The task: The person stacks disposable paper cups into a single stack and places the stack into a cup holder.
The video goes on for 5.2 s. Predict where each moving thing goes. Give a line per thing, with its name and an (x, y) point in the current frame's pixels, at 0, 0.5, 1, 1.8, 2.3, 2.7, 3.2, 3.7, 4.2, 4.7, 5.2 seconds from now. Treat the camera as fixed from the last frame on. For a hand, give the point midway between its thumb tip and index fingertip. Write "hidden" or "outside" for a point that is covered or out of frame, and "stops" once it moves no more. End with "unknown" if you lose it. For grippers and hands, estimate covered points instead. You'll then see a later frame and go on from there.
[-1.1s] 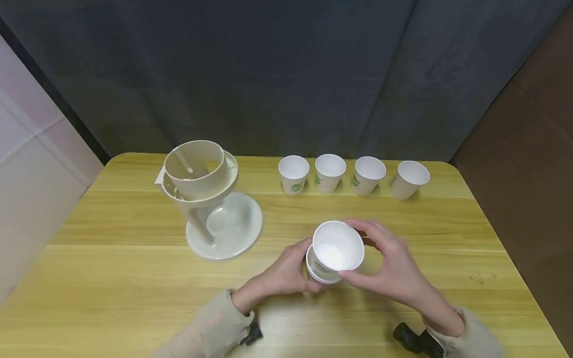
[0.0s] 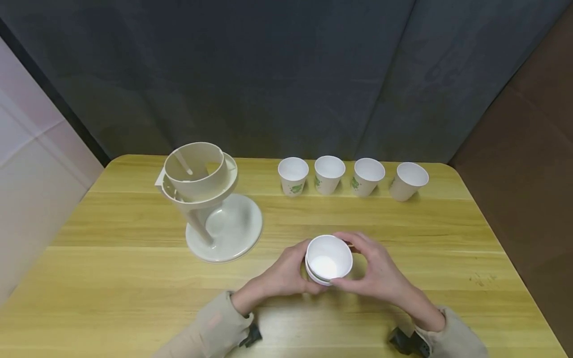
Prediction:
right hand: (318, 257) (316, 261) (316, 261) (357, 233) (386, 214) (399, 200) (409, 186) (403, 177) (400, 175) (401, 177) (402, 186)

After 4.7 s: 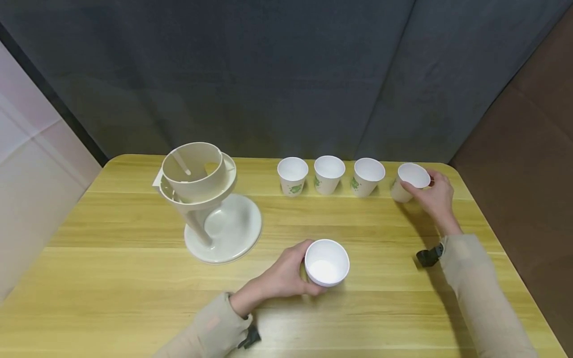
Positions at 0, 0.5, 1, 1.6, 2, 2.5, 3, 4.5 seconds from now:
white paper cup with green print: (410, 182) (413, 190) (409, 197) (402, 205) (396, 212) (387, 218) (375, 223) (366, 213)
right hand: (401, 177) (402, 186) (400, 195) (394, 203) (387, 210) (376, 216) (366, 222) (359, 215)

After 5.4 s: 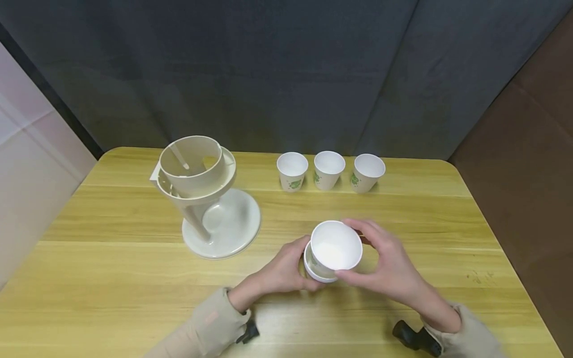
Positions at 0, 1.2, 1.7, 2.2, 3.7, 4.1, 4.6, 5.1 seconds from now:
white paper cup with green print: (335, 249) (327, 257) stops
white paper cup with green print: (367, 172) (367, 172) (367, 172) (367, 172) (367, 172) (367, 172) (367, 173) (373, 182)
right hand: (326, 246) (315, 257) (326, 243) (356, 204) (360, 168) (357, 167) (356, 169) (362, 177)

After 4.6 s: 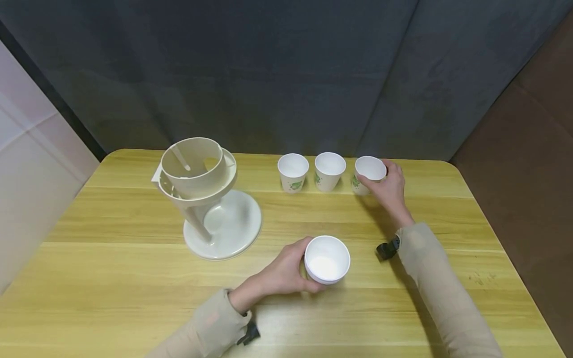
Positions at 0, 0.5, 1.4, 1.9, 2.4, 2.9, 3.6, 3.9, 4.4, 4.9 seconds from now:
white paper cup with green print: (368, 174) (374, 183) (376, 203) (375, 218) (374, 234) (382, 236) (354, 239) (341, 245) (329, 252) (327, 256)
right hand: (357, 170) (362, 179) (366, 199) (365, 215) (364, 230) (372, 234) (344, 238) (329, 243) (317, 249) (314, 256)

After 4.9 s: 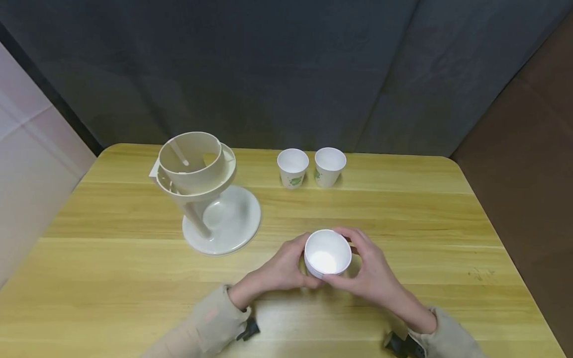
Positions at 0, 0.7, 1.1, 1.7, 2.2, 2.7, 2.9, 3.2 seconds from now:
right hand: (314, 252) (322, 245) (337, 222) (338, 204) (334, 186) (329, 171) (328, 166) (325, 161)

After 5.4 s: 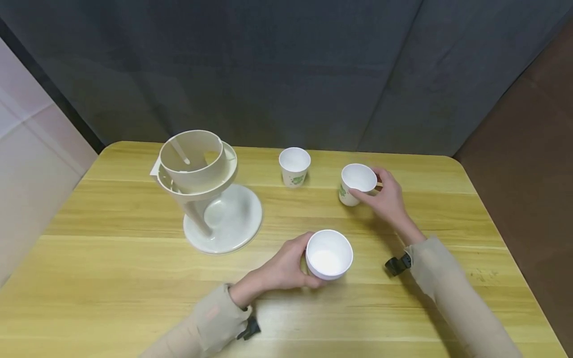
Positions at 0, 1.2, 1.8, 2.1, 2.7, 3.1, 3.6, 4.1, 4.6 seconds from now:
white paper cup with green print: (356, 183) (364, 213) (371, 229) (378, 223) (356, 233) (335, 247) (330, 251) stops
right hand: (346, 181) (353, 210) (362, 227) (369, 223) (348, 233) (323, 245) (318, 249) (318, 251) (328, 234)

